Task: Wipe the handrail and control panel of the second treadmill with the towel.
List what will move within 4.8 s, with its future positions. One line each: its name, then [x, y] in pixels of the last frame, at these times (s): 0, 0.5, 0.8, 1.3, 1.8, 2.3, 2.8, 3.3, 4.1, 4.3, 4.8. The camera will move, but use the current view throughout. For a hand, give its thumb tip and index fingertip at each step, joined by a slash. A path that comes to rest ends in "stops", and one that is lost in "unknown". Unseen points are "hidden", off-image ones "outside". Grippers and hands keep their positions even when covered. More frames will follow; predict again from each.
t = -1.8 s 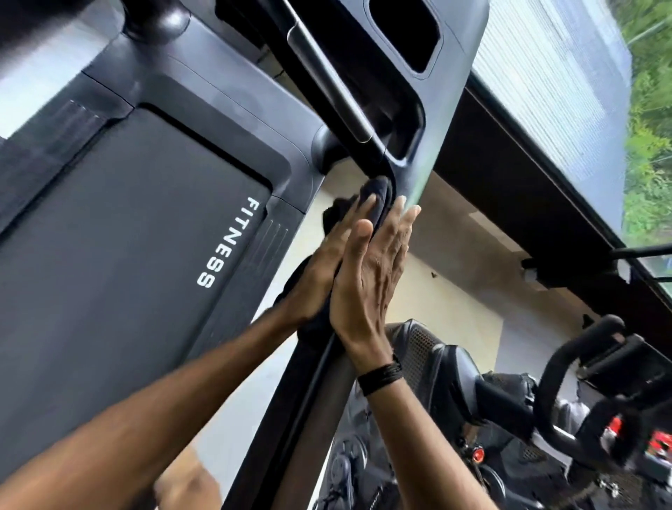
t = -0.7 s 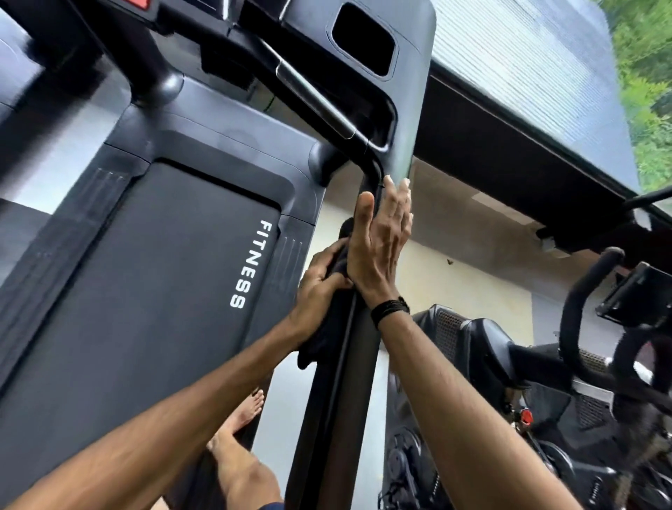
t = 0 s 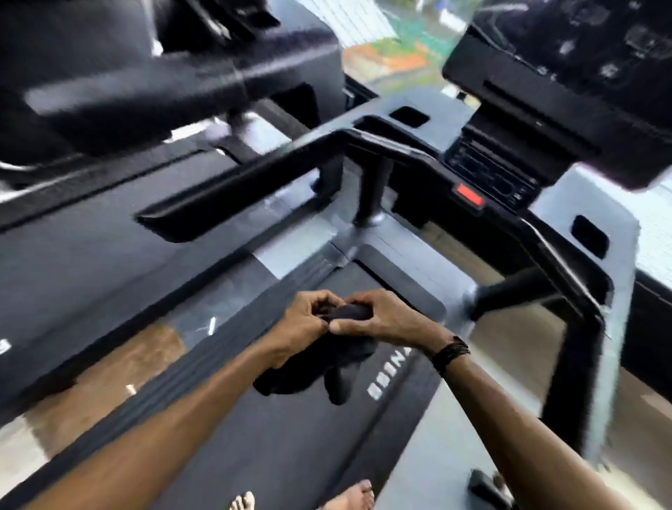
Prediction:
dark gray and green towel: [323, 355] [74, 223] [17, 130] outside outside outside [1, 12] outside [78, 81] [94, 91] [122, 131]
left hand: [325, 329]/[337, 313] [34, 219]/[38, 183] outside outside outside outside outside outside [64, 71]/[89, 78] [88, 64]/[110, 82] [87, 66]/[109, 74]
right hand: [318, 322]/[339, 321] [28, 166]/[73, 154] outside/[13, 33] outside outside outside outside outside [54, 62]/[106, 82] [95, 72]/[139, 96] [128, 113]/[144, 134]

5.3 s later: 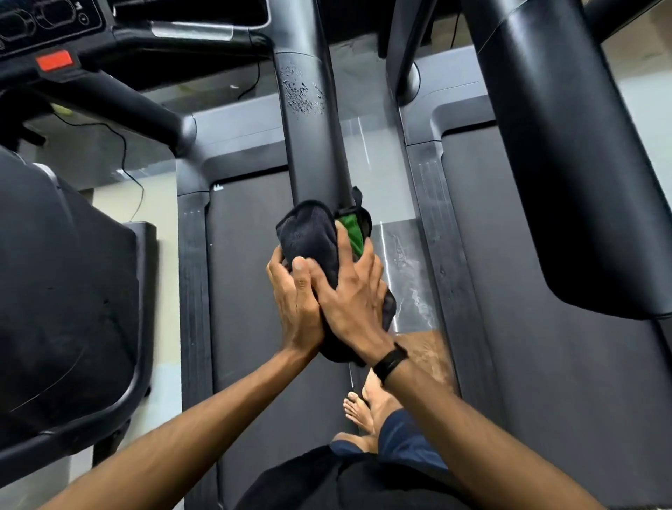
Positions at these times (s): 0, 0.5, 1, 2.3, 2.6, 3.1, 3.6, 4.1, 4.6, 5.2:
dark gray and green towel: [328, 258] [365, 236] [314, 203] [337, 113] [351, 147] [318, 88] [344, 109] [327, 29] [290, 14] [317, 6]
left hand: [296, 258]/[287, 242] [309, 256]/[298, 240] [259, 209]/[279, 212] [252, 88]/[270, 83] [270, 46]/[284, 45] outside/[318, 0] outside outside outside outside
right hand: [308, 261]/[339, 222] [363, 224]/[367, 225] [287, 199]/[320, 177] [324, 102]/[349, 128] [342, 131]/[350, 137] [296, 66]/[325, 84] [335, 102]/[350, 116] [318, 14]/[333, 44] outside/[310, 18] outside/[330, 19]

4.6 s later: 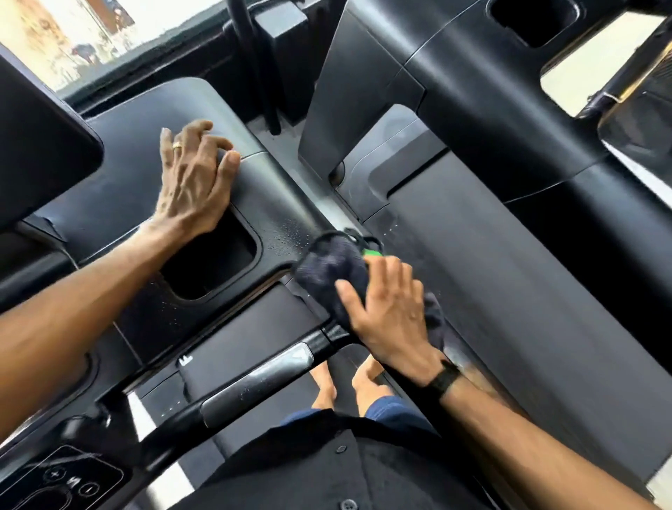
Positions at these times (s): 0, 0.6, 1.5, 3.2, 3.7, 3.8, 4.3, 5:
dark gray and green towel: [352, 282] [339, 229] [223, 126] [167, 163] [185, 292] [186, 303] [237, 228] [214, 244]
left hand: [232, 153]/[225, 150] [201, 145]/[170, 129] [202, 139]/[163, 111] [81, 246]/[141, 242] [4, 251]/[88, 252] [40, 246]/[105, 250] [114, 251]/[114, 218] [111, 246]/[104, 207]
right hand: [342, 281]/[365, 266] [334, 224]/[353, 230] [192, 108]/[217, 91] [108, 203]/[155, 220] [135, 366]/[122, 335] [176, 360]/[163, 331] [204, 256]/[220, 227] [128, 301]/[205, 290]

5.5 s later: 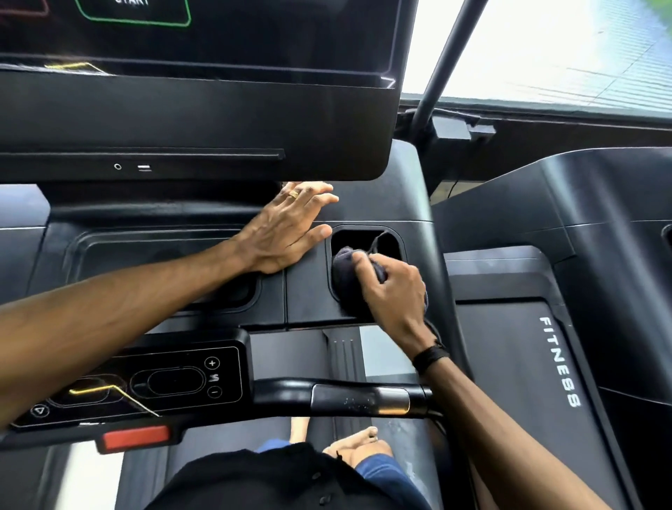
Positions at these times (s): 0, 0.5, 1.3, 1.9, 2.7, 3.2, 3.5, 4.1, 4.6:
dark gray and green towel: [362, 279] [289, 392] [319, 401] [358, 400] [408, 398] [317, 422] [266, 427] [164, 400] [108, 394]
left hand: [328, 227]/[331, 202] [315, 232]/[319, 222] [254, 331]/[252, 306] [248, 431]/[244, 349] [260, 420]/[256, 330] [221, 459]/[191, 364] [63, 485]/[8, 409] outside outside
right hand: [362, 249]/[384, 285] [276, 456]/[261, 348] [295, 459]/[303, 352] [319, 434]/[331, 386] [353, 411]/[371, 373] [268, 439]/[265, 369] [243, 421]/[296, 364] [67, 445]/[129, 335] outside/[25, 350]

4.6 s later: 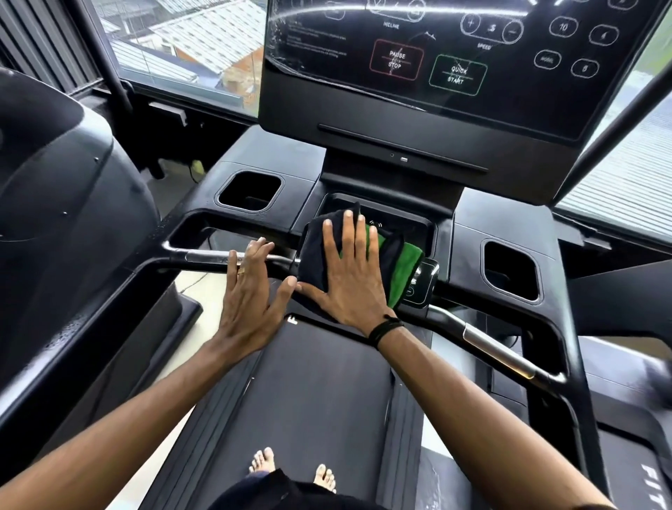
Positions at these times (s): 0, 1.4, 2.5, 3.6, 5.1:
dark gray and green towel: [359, 263] [258, 258] [213, 258] [460, 247] [397, 206]
left hand: [288, 274]/[269, 243] [151, 292]/[113, 242] [153, 283]/[121, 241] [319, 195]/[315, 186] [325, 196]/[311, 175]
right hand: [294, 281]/[331, 223] [213, 278]/[231, 255] [181, 269]/[189, 246] [426, 244]/[450, 233] [374, 229]/[367, 201]

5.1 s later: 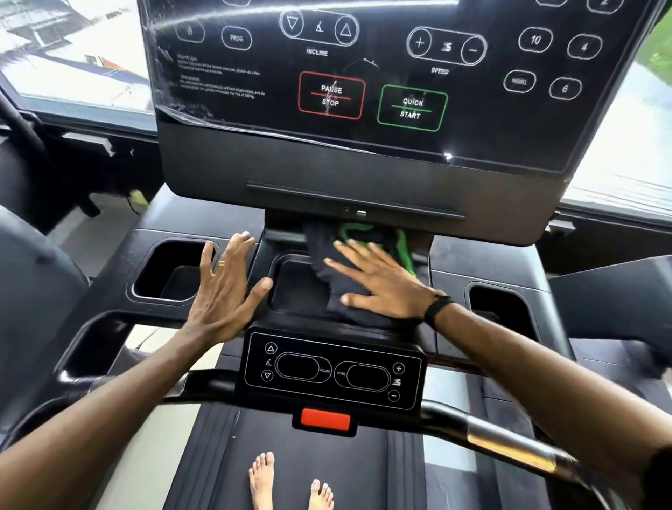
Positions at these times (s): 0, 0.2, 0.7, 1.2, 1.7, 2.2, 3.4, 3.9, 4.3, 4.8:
dark gray and green towel: [362, 265] [377, 282] [332, 277] [333, 275] [345, 275] [260, 250] [184, 205] [99, 275] [123, 252] [121, 284]
left hand: [269, 276]/[250, 242] [267, 276]/[252, 245] [254, 264]/[238, 233] [245, 269]/[238, 237] [247, 268]/[243, 238] [213, 251]/[213, 234] [67, 256]/[56, 244] outside outside outside/[19, 264]
right hand: [338, 301]/[325, 261] [367, 333]/[350, 289] [315, 332]/[293, 288] [330, 324]/[314, 281] [329, 330]/[316, 282] [220, 292]/[216, 255] [140, 223]/[158, 196] [47, 316]/[67, 314] [66, 296]/[102, 286] [99, 319]/[92, 290]

